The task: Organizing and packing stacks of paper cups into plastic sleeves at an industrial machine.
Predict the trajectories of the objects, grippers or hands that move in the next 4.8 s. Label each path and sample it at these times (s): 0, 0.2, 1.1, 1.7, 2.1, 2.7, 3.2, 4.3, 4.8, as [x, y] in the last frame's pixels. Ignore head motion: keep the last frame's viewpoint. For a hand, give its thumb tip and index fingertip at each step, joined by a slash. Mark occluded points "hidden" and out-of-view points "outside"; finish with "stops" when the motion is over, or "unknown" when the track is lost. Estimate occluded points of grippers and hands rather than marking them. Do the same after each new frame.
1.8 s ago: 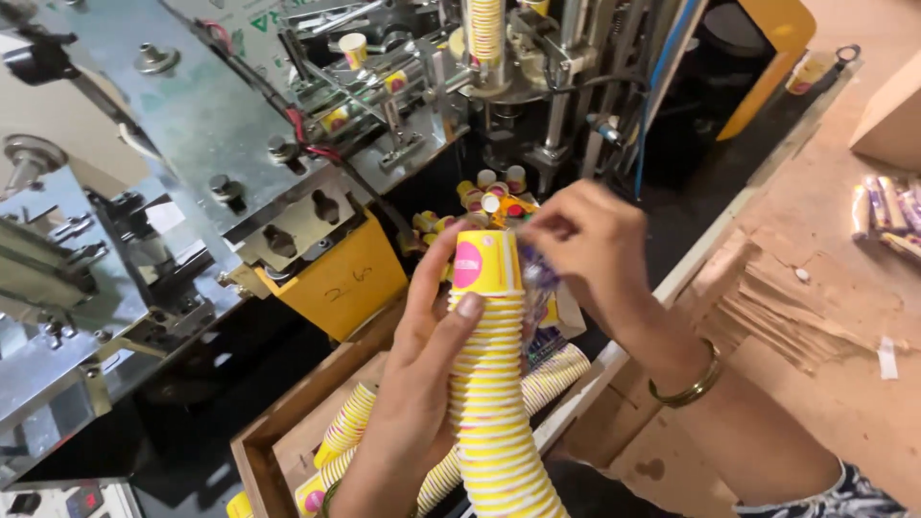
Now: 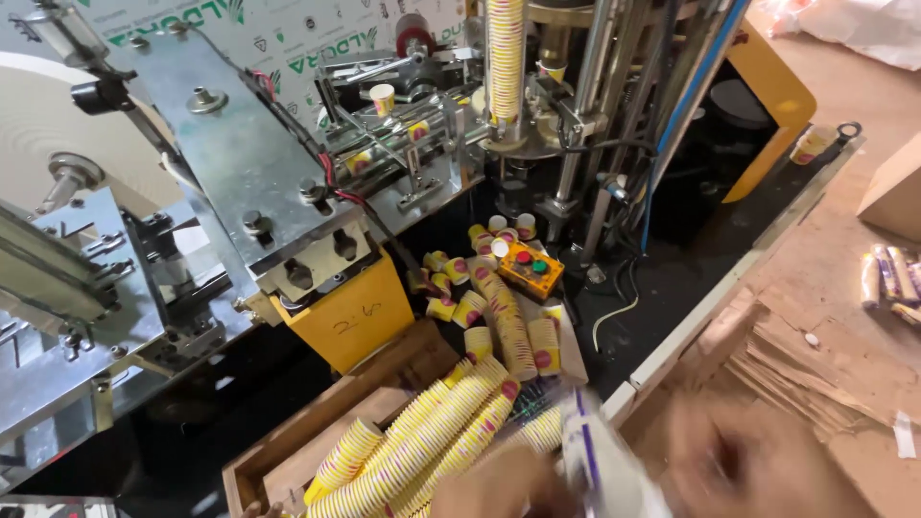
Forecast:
stack of yellow paper cups: [619, 482] hidden hidden [520, 435] [536, 412] [545, 437] [566, 432] outside outside
clear printed plastic sleeve: [602, 460] [635, 459] [609, 457] [503, 431] [525, 410] [557, 403] [567, 409] outside outside
right hand: [612, 408]/[633, 412] [654, 468]/[679, 458] [644, 408]/[632, 391] [630, 431]/[604, 418] [545, 473]/[559, 466] [570, 421]/[576, 399] [588, 441]/[606, 403] outside outside

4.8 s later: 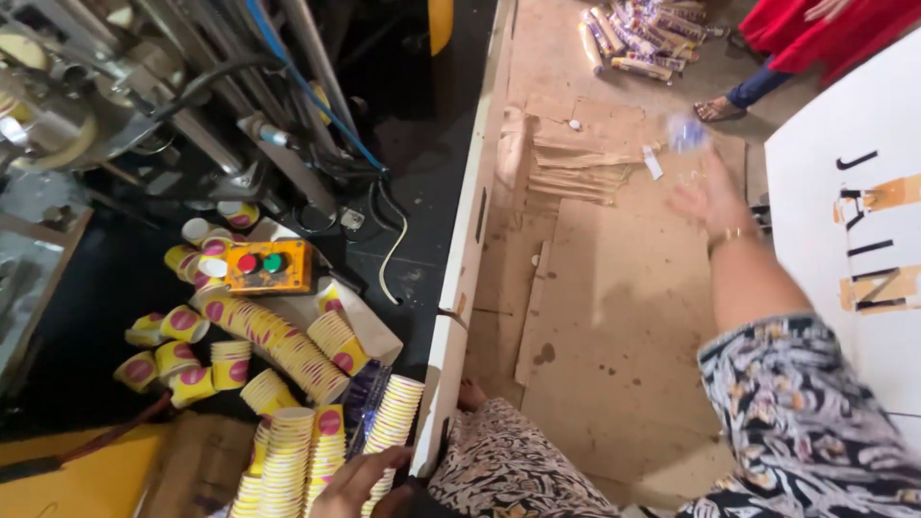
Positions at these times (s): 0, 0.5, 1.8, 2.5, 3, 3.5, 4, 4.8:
long stack of yellow paper cups: [288, 463] outside [144, 482] outside outside outside outside outside
left hand: [404, 493]/[402, 447] outside outside outside outside outside outside outside
right hand: [708, 140]/[695, 155] [579, 172]/[610, 120] [225, 326]/[241, 306] [179, 370]/[200, 346] [195, 375]/[200, 357] [166, 413]/[148, 369] [165, 448]/[130, 433] [154, 489]/[120, 469]

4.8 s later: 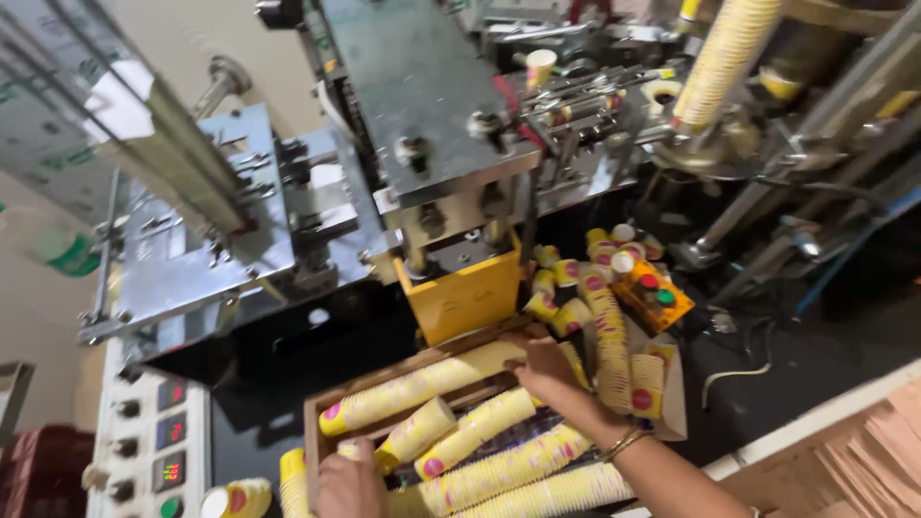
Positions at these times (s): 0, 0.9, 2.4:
long stack of yellow paper cups: [424, 386] [422, 381] [404, 378]
left hand: [360, 457]/[355, 435] [448, 399]/[443, 382] [467, 366]/[464, 339]
right hand: [506, 366]/[503, 336] [496, 378]/[482, 342] [486, 352]/[490, 349]

